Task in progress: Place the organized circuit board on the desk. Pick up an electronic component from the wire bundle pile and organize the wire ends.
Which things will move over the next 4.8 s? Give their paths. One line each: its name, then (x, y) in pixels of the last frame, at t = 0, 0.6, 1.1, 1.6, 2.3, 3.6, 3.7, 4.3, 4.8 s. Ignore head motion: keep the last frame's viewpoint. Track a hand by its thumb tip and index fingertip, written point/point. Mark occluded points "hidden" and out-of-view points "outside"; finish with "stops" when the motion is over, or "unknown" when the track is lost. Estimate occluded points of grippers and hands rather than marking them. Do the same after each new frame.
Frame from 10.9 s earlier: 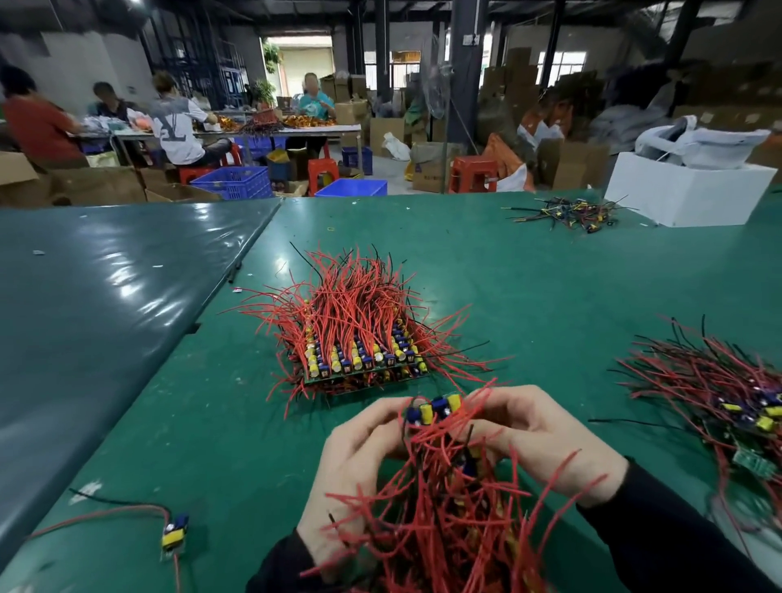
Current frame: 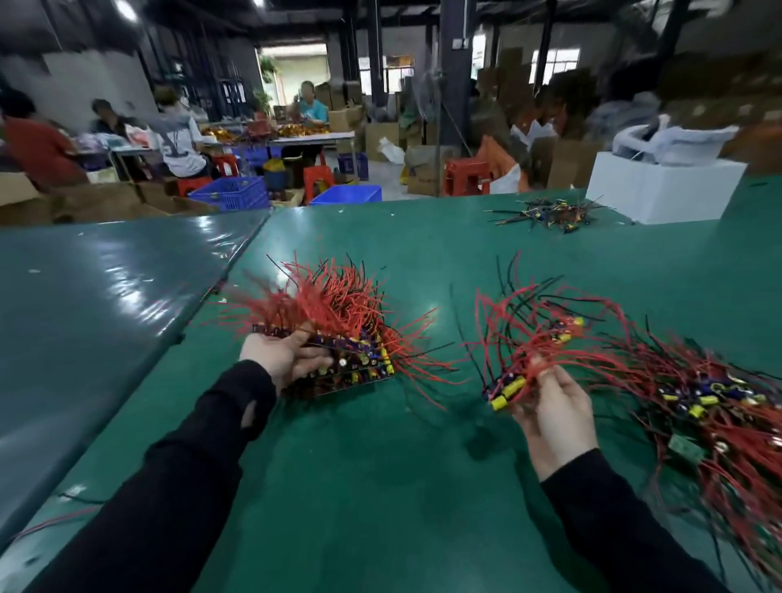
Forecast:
circuit board strip with red wires and yellow components: (533, 364) (453, 398) (437, 444) (413, 430) (428, 459) (440, 502) (437, 504) (452, 506) (494, 506)
small driver module with red and black leads: hidden hidden hidden hidden hidden hidden hidden (389, 448) (324, 406)
left hand: (310, 330)/(311, 349) (329, 363)/(337, 376) (359, 407)/(363, 417) (355, 410)/(366, 403) (391, 408)/(385, 423) (403, 419)/(397, 469) (398, 422)/(387, 467) (383, 428)/(410, 473) (319, 382)/(336, 419)
right hand: (534, 359)/(532, 365) (446, 400)/(439, 394) (439, 453)/(433, 460) (449, 416)/(438, 438) (393, 447)/(416, 453) (396, 457)/(392, 472) (391, 454)/(380, 462) unknown

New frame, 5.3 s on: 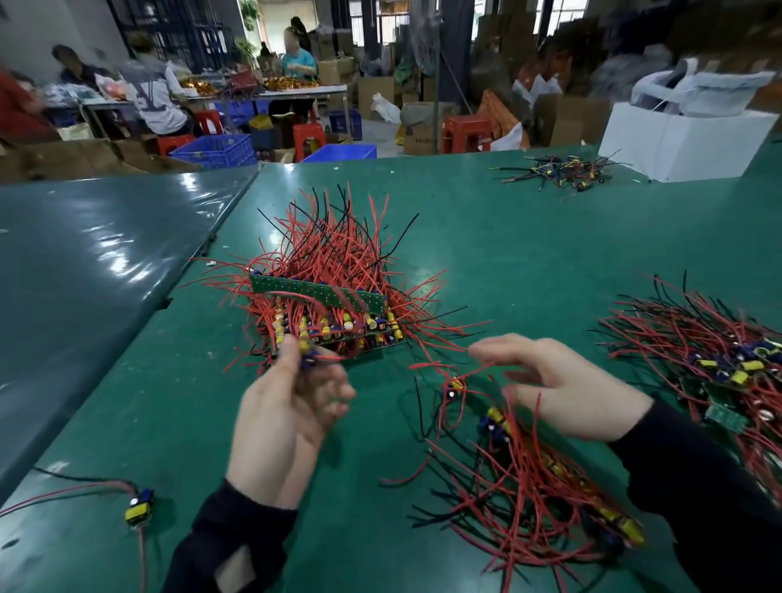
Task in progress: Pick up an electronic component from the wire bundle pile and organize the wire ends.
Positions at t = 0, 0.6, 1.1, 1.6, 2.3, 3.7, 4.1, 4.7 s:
small driver module with red and black leads: (305, 355) (404, 386) (417, 389) (428, 391) (413, 396) (427, 463) (437, 469) (438, 479)
left hand: (291, 339)/(331, 358) (403, 380)/(430, 358) (432, 405)/(428, 369) (456, 421)/(436, 394) (394, 385)/(408, 370) (407, 397)/(414, 376) (384, 383)/(400, 373) (369, 377)/(377, 352)
right hand: (504, 390)/(461, 353) (417, 407)/(404, 352) (411, 401)/(407, 385) (431, 398)/(435, 394) (404, 416)/(411, 412) (393, 431)/(399, 462) (397, 428)/(396, 464) (394, 434)/(393, 471)

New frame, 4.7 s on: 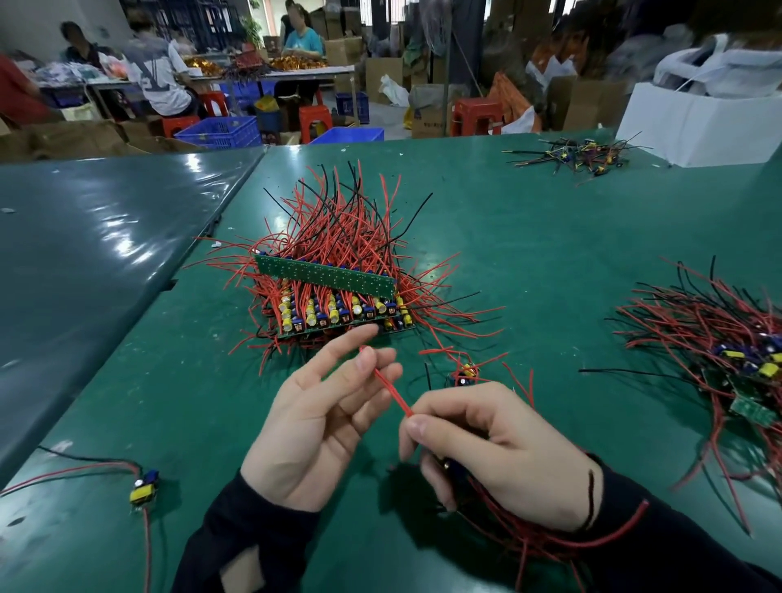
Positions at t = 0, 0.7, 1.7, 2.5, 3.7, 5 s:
small driver module with red and black leads: (452, 467) (444, 483) (442, 492) (449, 489) (463, 465) (433, 481)
left hand: (380, 361)/(388, 335) (384, 365)/(342, 285) (358, 351)/(374, 351) (350, 342)/(352, 321) (359, 380)/(363, 319) (317, 330)/(332, 314)
right hand: (406, 420)/(404, 458) (398, 435)/(405, 478) (394, 450)/(397, 491) (397, 446)/(405, 487) (412, 428)/(422, 470) (389, 442)/(381, 463)

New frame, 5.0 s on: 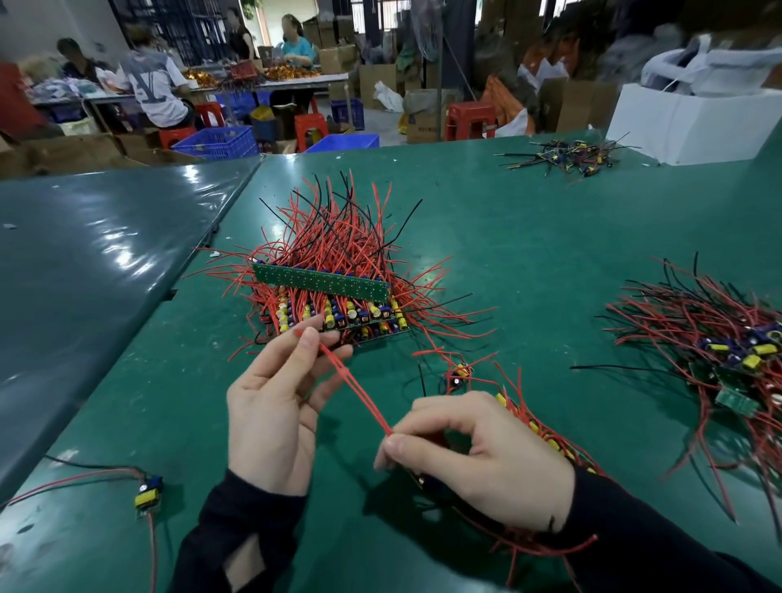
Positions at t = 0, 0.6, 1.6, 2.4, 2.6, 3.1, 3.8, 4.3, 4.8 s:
small driver module with red and black leads: (425, 477) (439, 371) (439, 357) (469, 336) (463, 341) (482, 333) (432, 476) (446, 455) (453, 495)
left hand: (312, 336)/(326, 319) (433, 398)/(455, 410) (427, 392)/(435, 417) (437, 413)/(453, 422) (442, 420)/(461, 429) (409, 381)/(424, 355) (400, 383)/(408, 367) (421, 398)/(422, 368) (403, 383)/(410, 376)
right hand: (382, 441)/(375, 461) (446, 346)/(429, 344) (438, 363)/(428, 339) (445, 364)/(453, 320) (452, 371)/(447, 325) (449, 349)/(482, 321) (405, 420)/(404, 434) (410, 422)/(401, 434) (396, 461)/(411, 476)

